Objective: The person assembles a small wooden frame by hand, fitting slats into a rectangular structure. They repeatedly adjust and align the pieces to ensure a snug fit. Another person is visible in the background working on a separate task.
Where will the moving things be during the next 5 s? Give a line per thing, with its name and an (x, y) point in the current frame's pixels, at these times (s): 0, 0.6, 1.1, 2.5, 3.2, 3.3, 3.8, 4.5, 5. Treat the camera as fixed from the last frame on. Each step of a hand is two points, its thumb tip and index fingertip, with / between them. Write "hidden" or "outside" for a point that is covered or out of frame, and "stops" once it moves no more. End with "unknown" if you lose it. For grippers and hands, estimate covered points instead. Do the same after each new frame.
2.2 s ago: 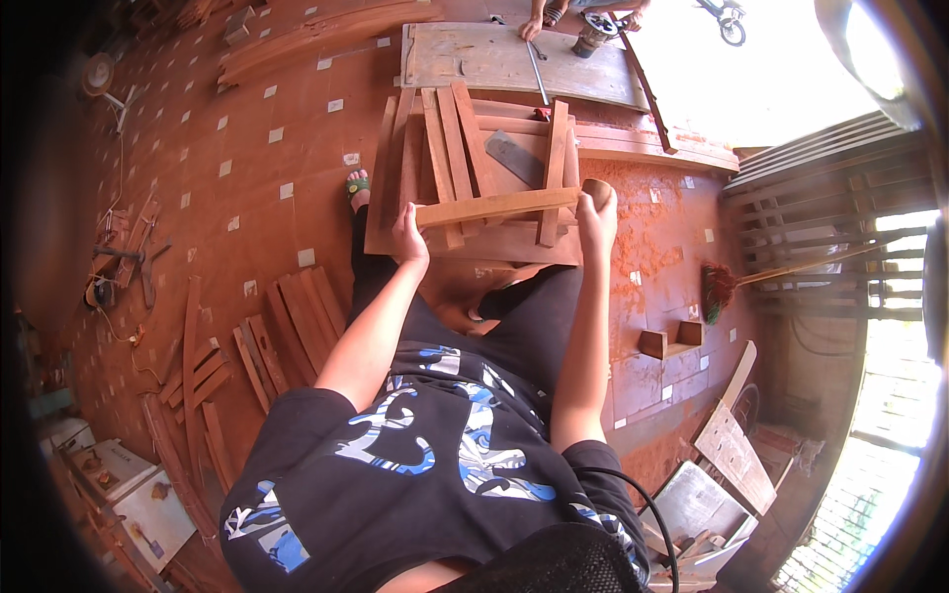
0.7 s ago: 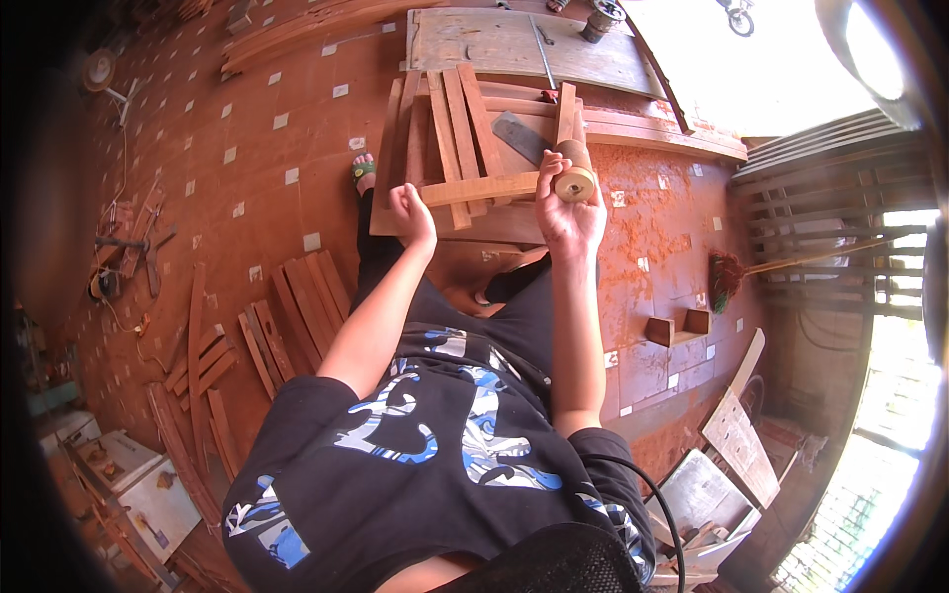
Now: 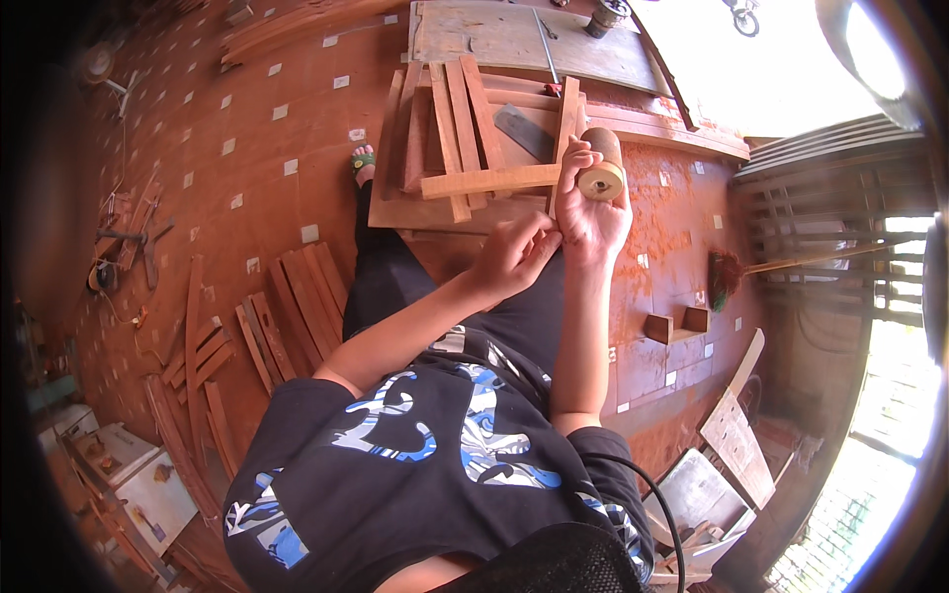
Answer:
light wooden slat: (495, 179) (495, 179) (495, 179) (524, 178) (510, 176) (516, 178) (514, 176) (520, 175) (502, 179)
cylindrical sanding block: (601, 165) (609, 168) (588, 175) (602, 163) (535, 156) (537, 157) (547, 164) (476, 176) (550, 160)
left hand: (554, 236)/(549, 236) (524, 221)/(524, 223) (377, 184)/(378, 186) (429, 170)/(439, 176) (419, 174)/(431, 182) (422, 174)/(436, 183) (424, 171)/(430, 193) (414, 172)/(431, 192) (415, 178)/(420, 180)
right hand: (623, 168)/(586, 137) (634, 173)/(598, 143) (576, 172)/(613, 167) (582, 158)/(598, 165) (527, 145)/(553, 143) (502, 153)/(525, 151) (540, 157)/(569, 153) (462, 174)/(489, 161) (543, 153)/(571, 151)

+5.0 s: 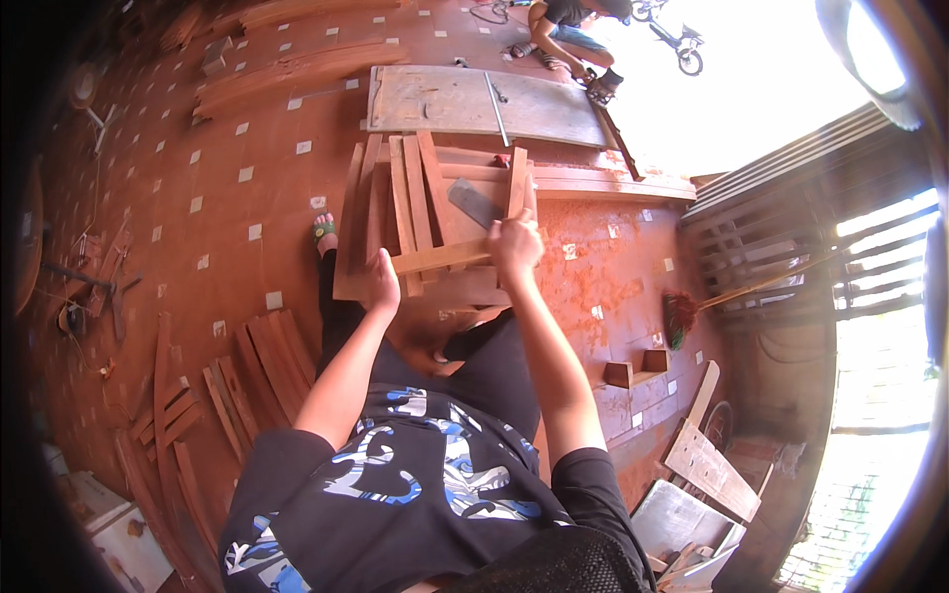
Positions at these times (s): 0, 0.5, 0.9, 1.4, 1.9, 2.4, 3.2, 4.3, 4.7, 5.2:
light wooden slat: (460, 254) (461, 252) (461, 254) (470, 250) (461, 254) (472, 247) (466, 250) (477, 251) (469, 252) (478, 247)
cylindrical sanding block: (504, 231) (474, 238) (510, 235) (445, 242) (516, 230) (439, 249) (393, 263) (437, 253) (508, 225) (434, 246)
left hand: (379, 249)/(384, 251) (383, 248)/(392, 265) (384, 249)/(395, 266) (383, 247)/(390, 263) (385, 248)/(392, 267) (384, 247)/(392, 263) (389, 252)/(398, 258) (403, 261)/(400, 281) (400, 251)/(401, 278) (401, 249)/(402, 274)
right hand: (498, 225)/(523, 221) (461, 233)/(489, 221) (503, 223)/(529, 225) (429, 235)/(455, 229) (509, 217)/(534, 216) (422, 242)/(450, 233) (375, 259)/(401, 247) (424, 247)/(448, 239) (494, 214)/(523, 206) (426, 237)/(451, 229)

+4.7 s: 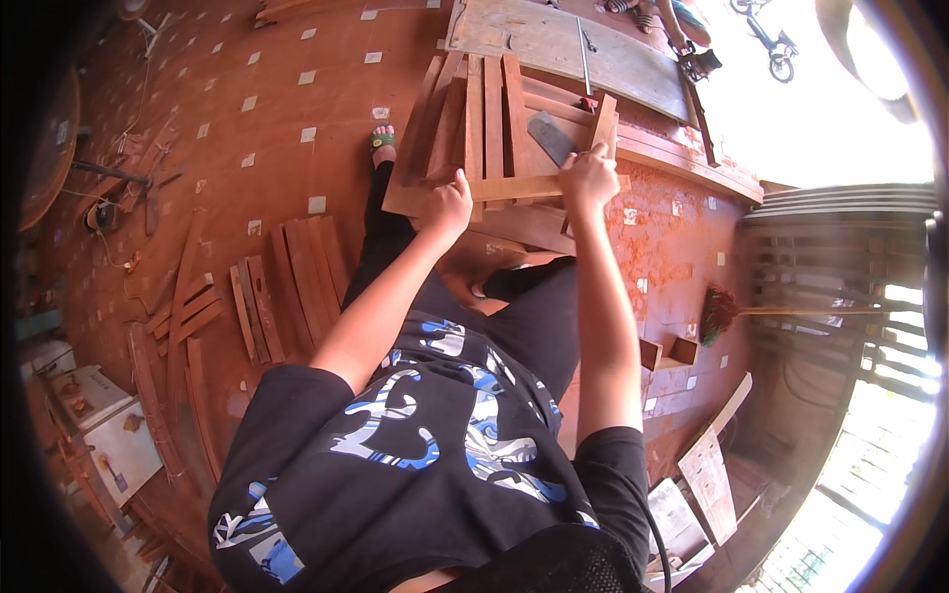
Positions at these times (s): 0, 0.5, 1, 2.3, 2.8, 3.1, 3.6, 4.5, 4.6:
cylindrical sanding block: (580, 168) (499, 173) (594, 173) (541, 189) (633, 196) (608, 188) (552, 192) (605, 197) (628, 200)
left hand: (460, 172)/(455, 201) (461, 170)/(456, 197) (466, 170)/(461, 197) (465, 168)/(464, 194) (465, 171)/(456, 186) (476, 158)/(462, 143) (471, 164)/(473, 139) (474, 168)/(471, 148) (476, 169)/(472, 148)
right hand: (568, 153)/(600, 151) (491, 162)/(520, 159) (587, 161)/(611, 160) (533, 183)/(562, 176) (615, 187)/(643, 193) (595, 186)/(619, 186) (541, 189)/(565, 178) (590, 195)/(620, 190) (609, 197)/(637, 197)

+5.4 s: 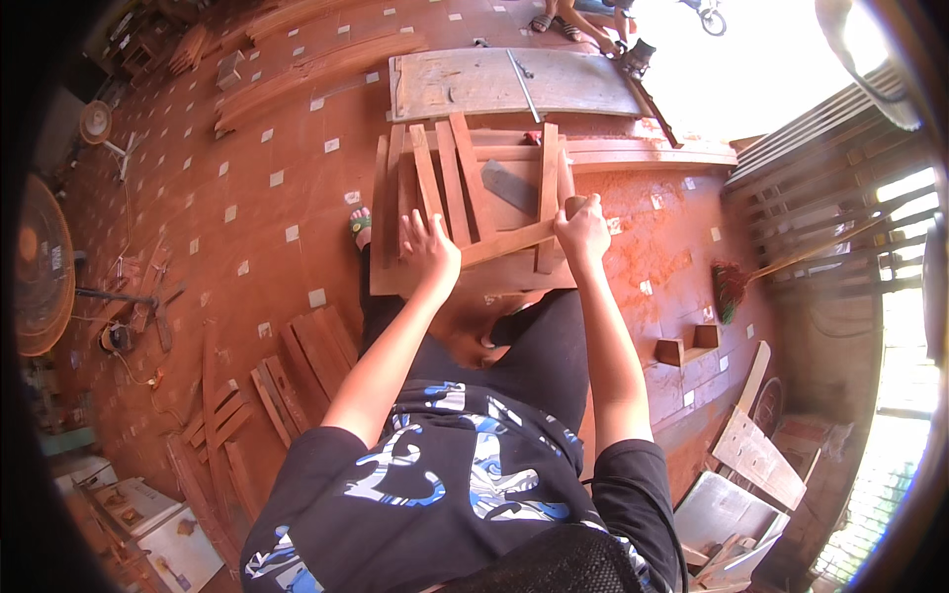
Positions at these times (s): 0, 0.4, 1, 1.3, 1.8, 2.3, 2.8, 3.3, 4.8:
cylindrical sanding block: (575, 209) (475, 253) (532, 220) (489, 228) (551, 201) (558, 207) (505, 224) (552, 195) (480, 245)
right hand: (557, 210)/(584, 203) (467, 255)/(491, 236) (519, 224)/(544, 209) (486, 229)/(506, 212) (549, 203)/(561, 189) (545, 205)/(570, 198) (500, 216)/(522, 209) (534, 195)/(562, 187) (477, 243)/(501, 221)

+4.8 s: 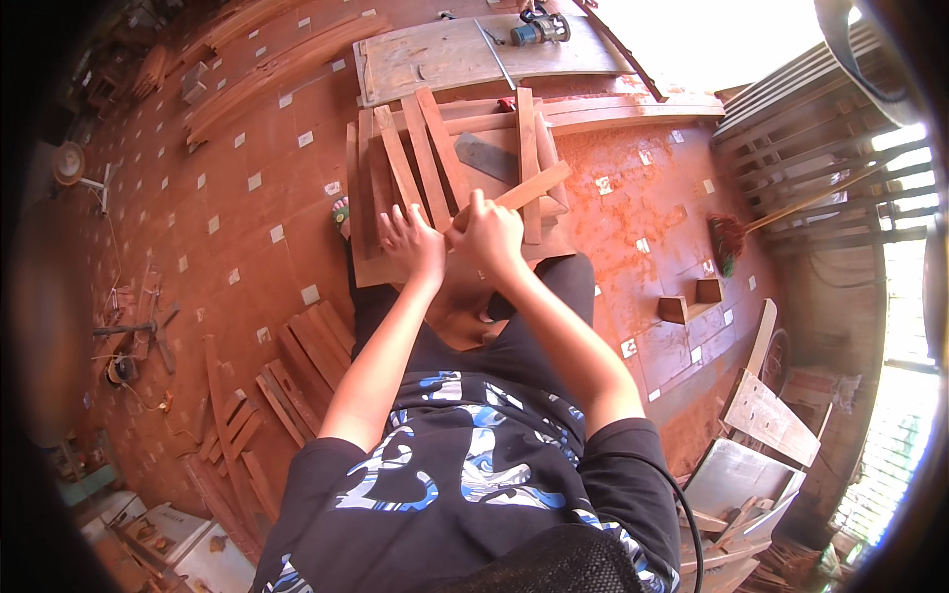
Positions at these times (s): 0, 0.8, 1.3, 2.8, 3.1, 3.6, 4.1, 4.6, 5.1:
cylindrical sanding block: (466, 222) (473, 221) (531, 170) (540, 157) (494, 193) (513, 184) (527, 179) (552, 167) (544, 188)
left hand: (418, 222)/(411, 206) (423, 217)/(415, 204) (422, 224)/(416, 206) (430, 223)/(420, 200) (429, 223)/(419, 202) (431, 219)/(420, 196) (483, 186)/(455, 161) (515, 214)/(487, 170) (514, 229)/(487, 177)
right hand: (462, 220)/(485, 194) (459, 221)/(484, 204) (520, 167)/(541, 154) (527, 158)/(556, 148) (486, 192)/(512, 180) (501, 188)/(527, 176) (518, 191)/(533, 176) (543, 169)/(556, 158) (528, 192)/(545, 167)

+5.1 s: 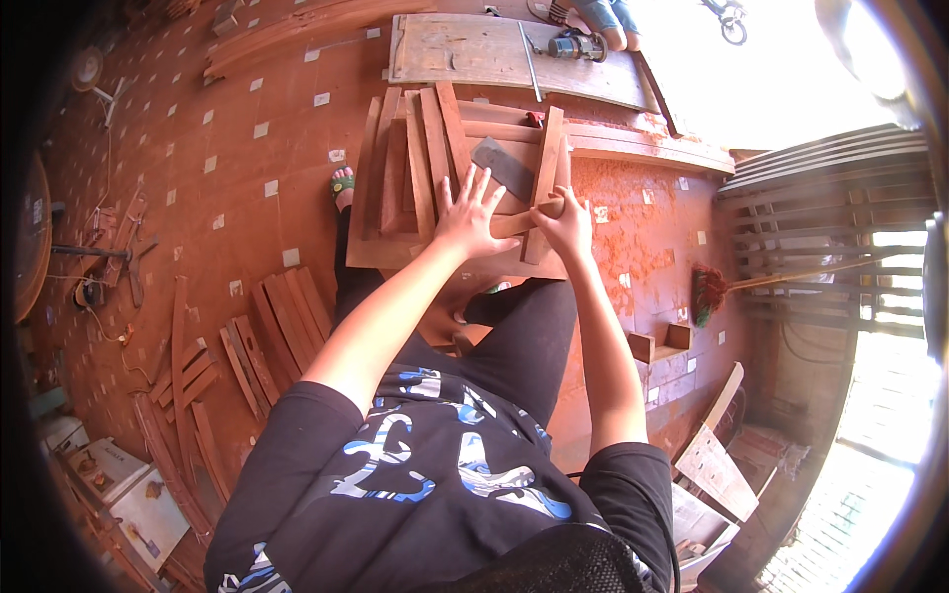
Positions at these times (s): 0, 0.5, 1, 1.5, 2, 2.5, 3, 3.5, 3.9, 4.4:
cylindrical sanding block: (550, 209) (576, 182) (556, 197) (524, 213) (513, 209) (548, 200) (562, 191) (538, 200) (529, 205) (572, 188)
left hand: (512, 242)/(497, 186) (510, 239)/(499, 187) (510, 240)/(497, 183) (509, 240)/(499, 180) (497, 241)/(499, 184) (499, 241)/(497, 182) (499, 242)/(493, 184) (501, 240)/(495, 187) (492, 226)/(491, 181) (500, 239)/(494, 189)
right hand: (534, 210)/(555, 189) (558, 188)/(575, 176) (545, 198)/(567, 178) (510, 217)/(526, 196) (505, 216)/(524, 184) (536, 205)/(558, 188) (549, 192)/(565, 187) (531, 196)/(546, 190) (508, 203)/(525, 193) (564, 185)/(575, 182)

